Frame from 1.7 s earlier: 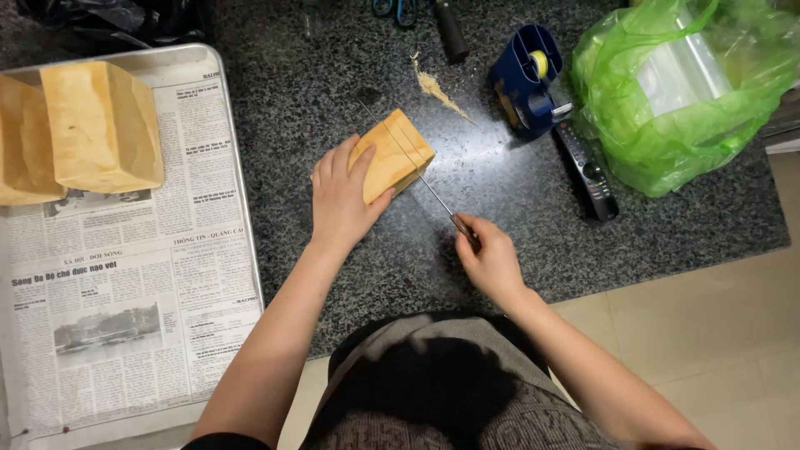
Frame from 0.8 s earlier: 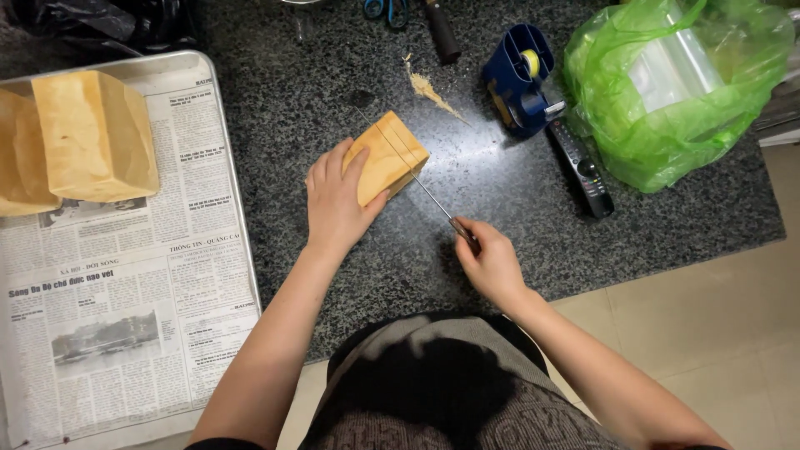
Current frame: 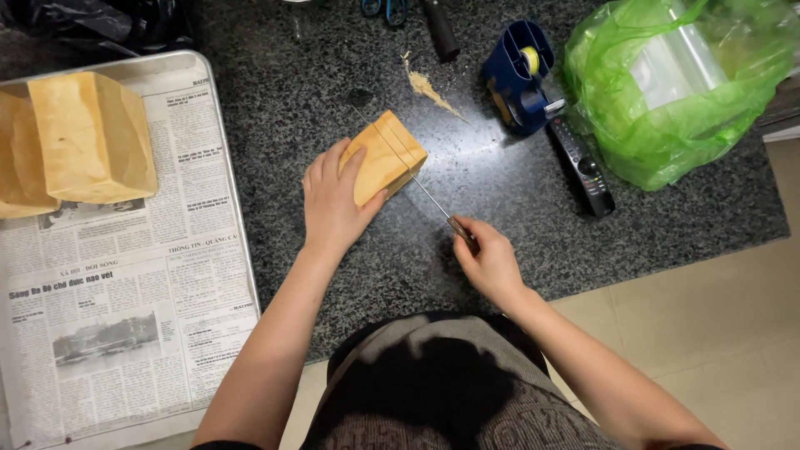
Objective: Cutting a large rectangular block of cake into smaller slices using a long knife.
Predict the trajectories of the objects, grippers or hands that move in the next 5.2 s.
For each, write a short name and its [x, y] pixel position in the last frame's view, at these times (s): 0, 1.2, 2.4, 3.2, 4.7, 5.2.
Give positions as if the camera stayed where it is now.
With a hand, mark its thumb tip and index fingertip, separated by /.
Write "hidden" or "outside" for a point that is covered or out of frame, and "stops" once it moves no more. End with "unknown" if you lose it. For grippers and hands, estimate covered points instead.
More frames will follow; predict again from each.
long knife with dark handle: [432, 199] [413, 180] [423, 190] [425, 191] [415, 180] [420, 189]
right hand: [457, 237]/[456, 219] [434, 213]/[435, 195] [446, 225]/[445, 209] [448, 226]/[447, 210] [434, 211]/[433, 195] [442, 223]/[442, 206]

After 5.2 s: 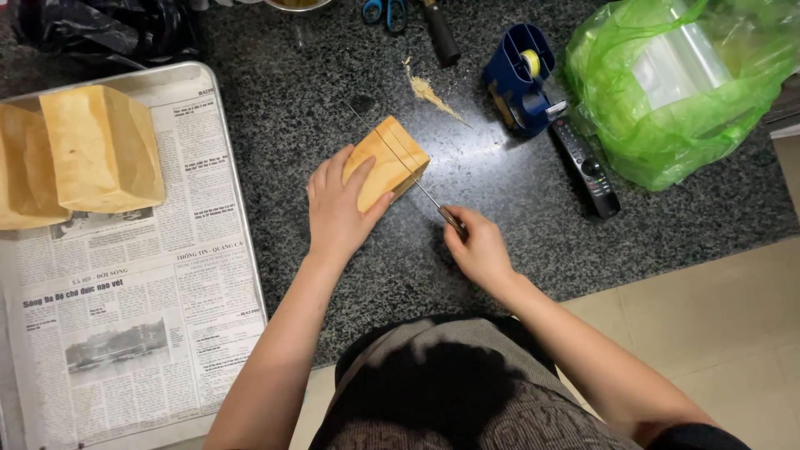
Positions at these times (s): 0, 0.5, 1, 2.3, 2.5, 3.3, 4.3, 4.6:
long knife with dark handle: [425, 193] [428, 194] [418, 185] [436, 204] [427, 195] [432, 199] [424, 187] [419, 184]
right hand: [447, 226]/[447, 209] [451, 230]/[449, 212] [438, 214]/[438, 196] [462, 240]/[461, 222] [451, 229]/[450, 213] [459, 235]/[458, 217] [448, 221]/[447, 204] [437, 211]/[436, 195]

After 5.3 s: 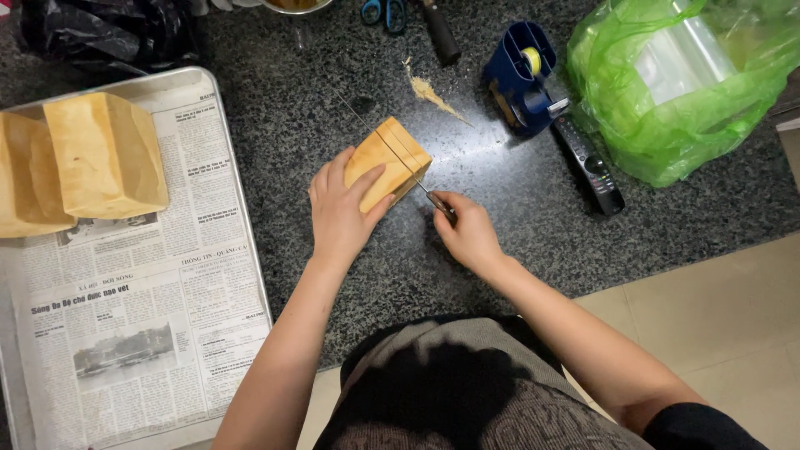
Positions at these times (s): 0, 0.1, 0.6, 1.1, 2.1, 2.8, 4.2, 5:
long knife with dark handle: [419, 185] [420, 186] [429, 193] [428, 191] [436, 200] [433, 198] [420, 183] [419, 183]
right hand: [436, 211]/[435, 195] [439, 215]/[438, 198] [454, 228]/[453, 211] [454, 227]/[453, 210] [462, 237]/[461, 219] [459, 232]/[458, 216] [437, 208]/[435, 192] [434, 206]/[433, 190]

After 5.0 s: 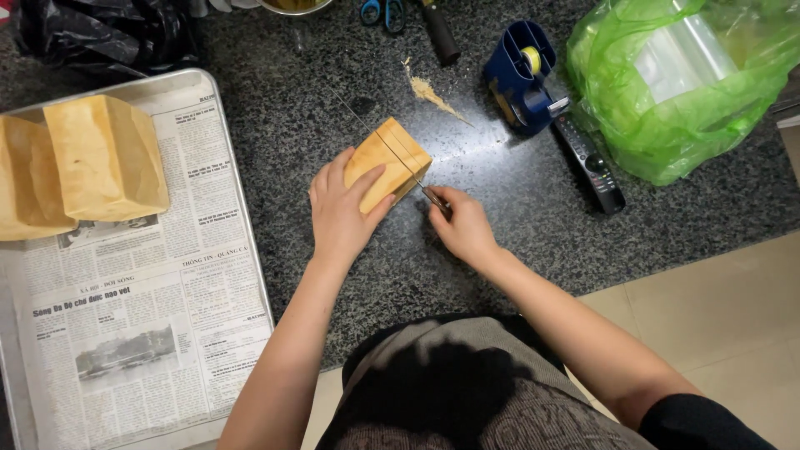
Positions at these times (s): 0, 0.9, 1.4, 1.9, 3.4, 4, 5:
long knife with dark handle: [419, 184] [420, 186] [425, 189] [435, 199] [423, 188] [417, 182] [416, 185]
right hand: [434, 207]/[432, 190] [441, 216]/[439, 200] [448, 222]/[446, 205] [461, 234]/[459, 218] [445, 222]/[443, 206] [431, 205]/[430, 190] [433, 210]/[431, 193]

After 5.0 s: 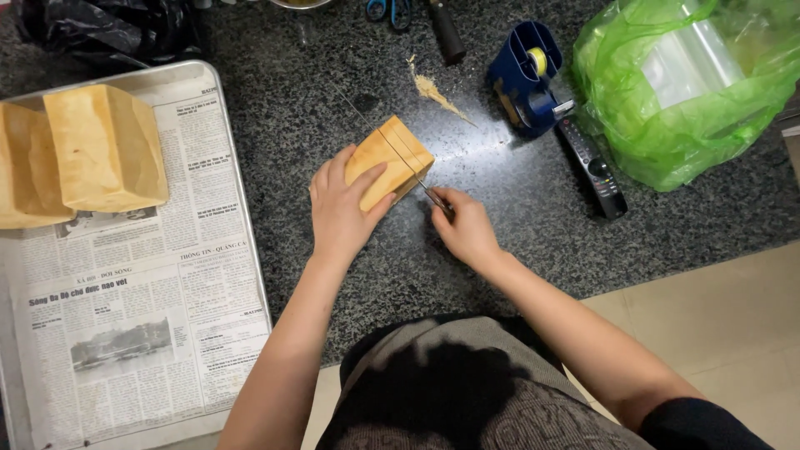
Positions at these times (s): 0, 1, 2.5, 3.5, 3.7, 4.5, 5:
long knife with dark handle: [419, 183] [433, 196] [423, 178] [432, 188] [446, 201] [443, 199] [425, 182]
right hand: [436, 208]/[434, 191] [459, 230]/[458, 214] [436, 199]/[433, 183] [456, 220]/[453, 198] [475, 238]/[473, 218] [470, 237]/[468, 218] [441, 204]/[439, 185]

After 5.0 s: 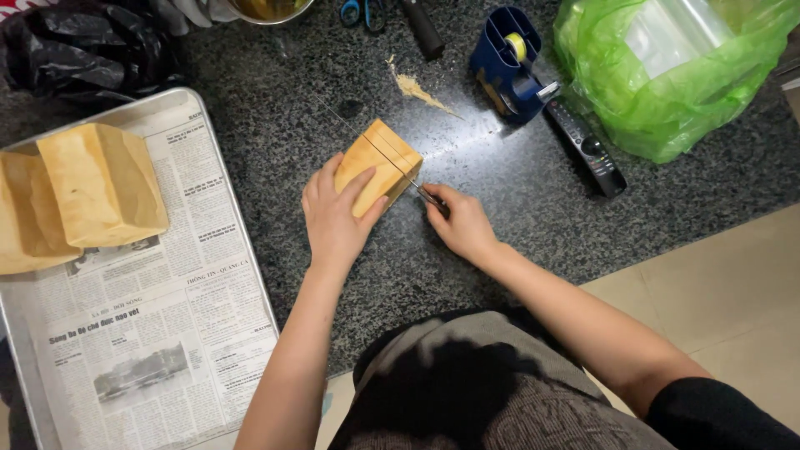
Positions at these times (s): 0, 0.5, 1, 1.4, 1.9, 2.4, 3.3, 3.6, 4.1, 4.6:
long knife with dark handle: [412, 184] [432, 197] [422, 189] [428, 193] [421, 190] [414, 182] [412, 183] [418, 189] [416, 186] [429, 198]
right hand: [430, 204]/[426, 186] [461, 229]/[458, 211] [448, 219]/[444, 200] [455, 223]/[450, 204] [448, 219]/[443, 200] [438, 210]/[434, 192] [434, 209]/[432, 191] [444, 218]/[440, 201] [442, 215]/[439, 198] [458, 232]/[456, 214]

